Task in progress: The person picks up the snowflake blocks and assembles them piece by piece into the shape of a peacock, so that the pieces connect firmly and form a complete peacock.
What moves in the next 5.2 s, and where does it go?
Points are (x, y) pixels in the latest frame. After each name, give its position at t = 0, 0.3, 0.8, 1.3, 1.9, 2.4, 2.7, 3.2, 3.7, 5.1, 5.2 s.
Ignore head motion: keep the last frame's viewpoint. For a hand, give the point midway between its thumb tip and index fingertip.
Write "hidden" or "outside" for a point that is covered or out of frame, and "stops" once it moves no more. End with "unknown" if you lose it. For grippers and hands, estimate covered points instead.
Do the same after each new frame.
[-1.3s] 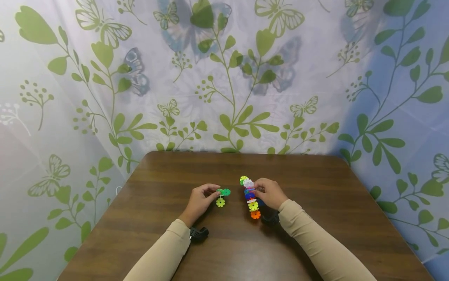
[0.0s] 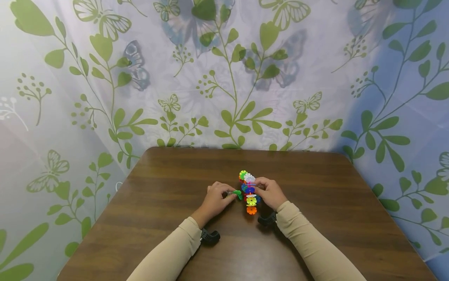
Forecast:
large multicolored snowflake block assembly: (250, 192) (250, 191) (251, 191) (250, 192) (249, 193) (248, 194) (247, 194) (243, 188) (239, 182) (237, 175) (237, 173)
left hand: (240, 195) (239, 193) (237, 191) (238, 192) (239, 194) (239, 194) (240, 195) (235, 192) (234, 193) (225, 175) (225, 173)
right hand: (255, 188) (256, 188) (258, 188) (255, 189) (254, 191) (253, 190) (252, 190) (254, 183) (250, 189) (253, 179) (253, 177)

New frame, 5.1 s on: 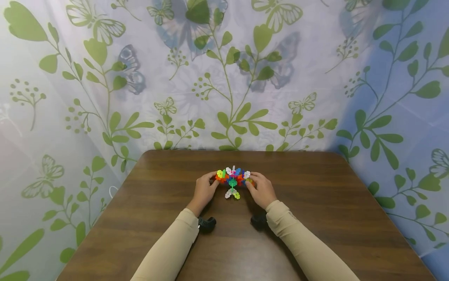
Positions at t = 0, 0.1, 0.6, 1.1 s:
right hand: (250, 180) (250, 178) (252, 171) (257, 172)

